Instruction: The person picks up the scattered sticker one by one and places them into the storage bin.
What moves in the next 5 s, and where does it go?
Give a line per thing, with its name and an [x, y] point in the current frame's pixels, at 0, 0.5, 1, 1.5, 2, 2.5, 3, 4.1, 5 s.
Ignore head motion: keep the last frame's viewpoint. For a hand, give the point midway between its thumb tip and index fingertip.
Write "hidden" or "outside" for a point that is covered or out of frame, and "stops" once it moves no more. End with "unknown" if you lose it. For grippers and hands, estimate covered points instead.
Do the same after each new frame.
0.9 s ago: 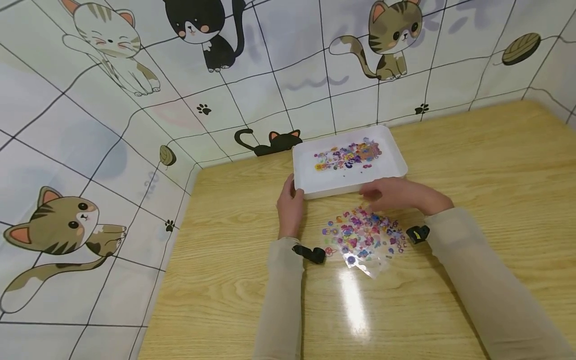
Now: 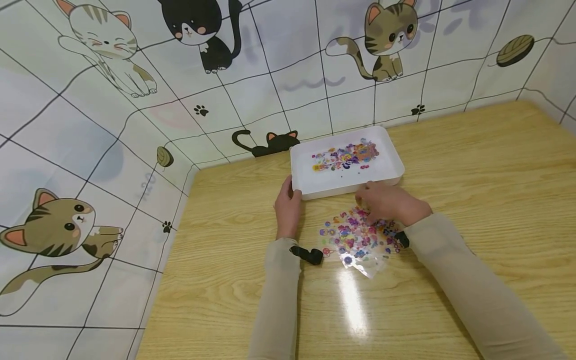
clear sticker sheet with round blue and purple stickers: [355, 238] [353, 238] [353, 236] [353, 239] [352, 238] [351, 236] [350, 235] [344, 227] [337, 191]
right hand: [367, 216] [369, 217] [366, 216] [366, 215] [369, 211] [369, 210] [367, 211] [362, 205] [366, 176]

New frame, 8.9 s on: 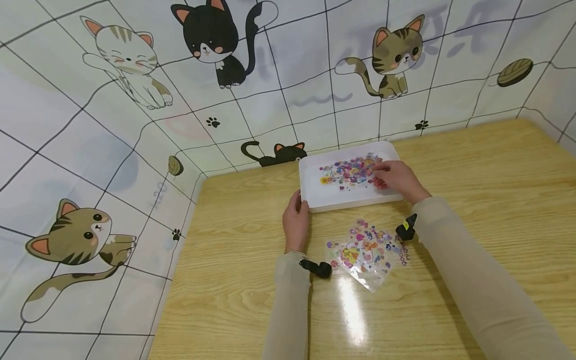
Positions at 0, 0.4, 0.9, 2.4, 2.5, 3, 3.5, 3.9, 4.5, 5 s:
right hand: [377, 171] [378, 170] [377, 175] [378, 175] [378, 175] [378, 175] [377, 169] [378, 167] [374, 176] [367, 194]

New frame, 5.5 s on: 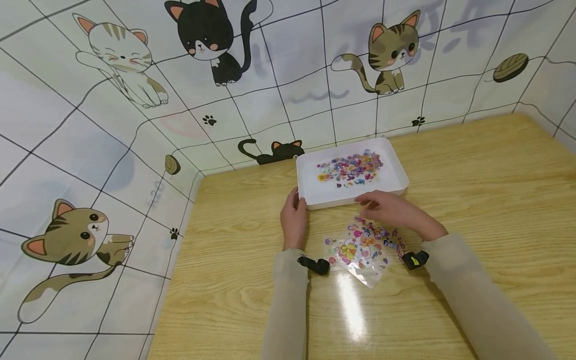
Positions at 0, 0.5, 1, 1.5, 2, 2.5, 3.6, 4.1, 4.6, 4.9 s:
clear sticker sheet with yellow and pink cartoon stickers: [362, 254] [362, 254] [362, 254] [362, 254] [363, 253] [363, 253] [360, 250] [359, 247] [358, 241] [356, 234]
right hand: [363, 207] [364, 214] [364, 224] [364, 227] [363, 226] [364, 228] [364, 223] [362, 220] [364, 213] [364, 208]

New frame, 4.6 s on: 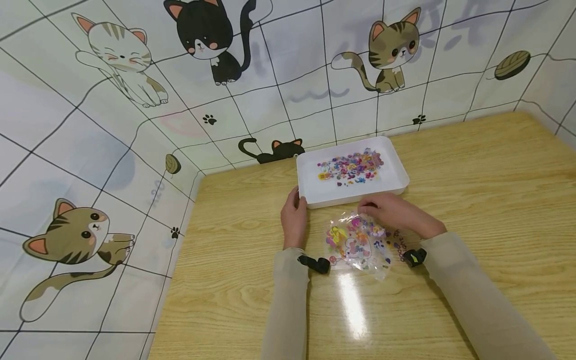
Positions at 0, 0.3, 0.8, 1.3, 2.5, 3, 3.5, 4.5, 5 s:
clear sticker sheet with yellow and pink cartoon stickers: [358, 240] [357, 233] [356, 215] [355, 203] [355, 175] [354, 165] stops
right hand: [364, 212] [365, 207] [368, 191] [369, 180] [379, 167] stops

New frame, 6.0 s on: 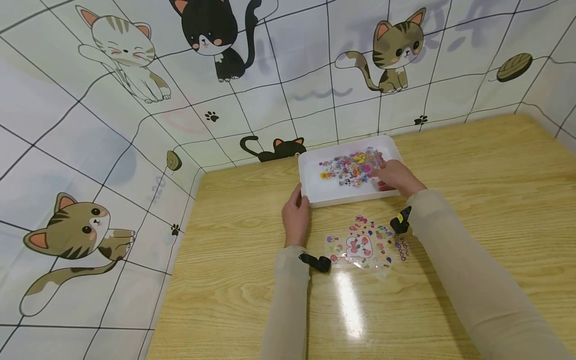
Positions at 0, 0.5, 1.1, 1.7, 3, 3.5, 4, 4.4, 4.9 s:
right hand: [380, 172] [380, 172] [377, 164] [379, 163] [375, 180] [368, 193] [365, 206] [363, 217] [364, 222]

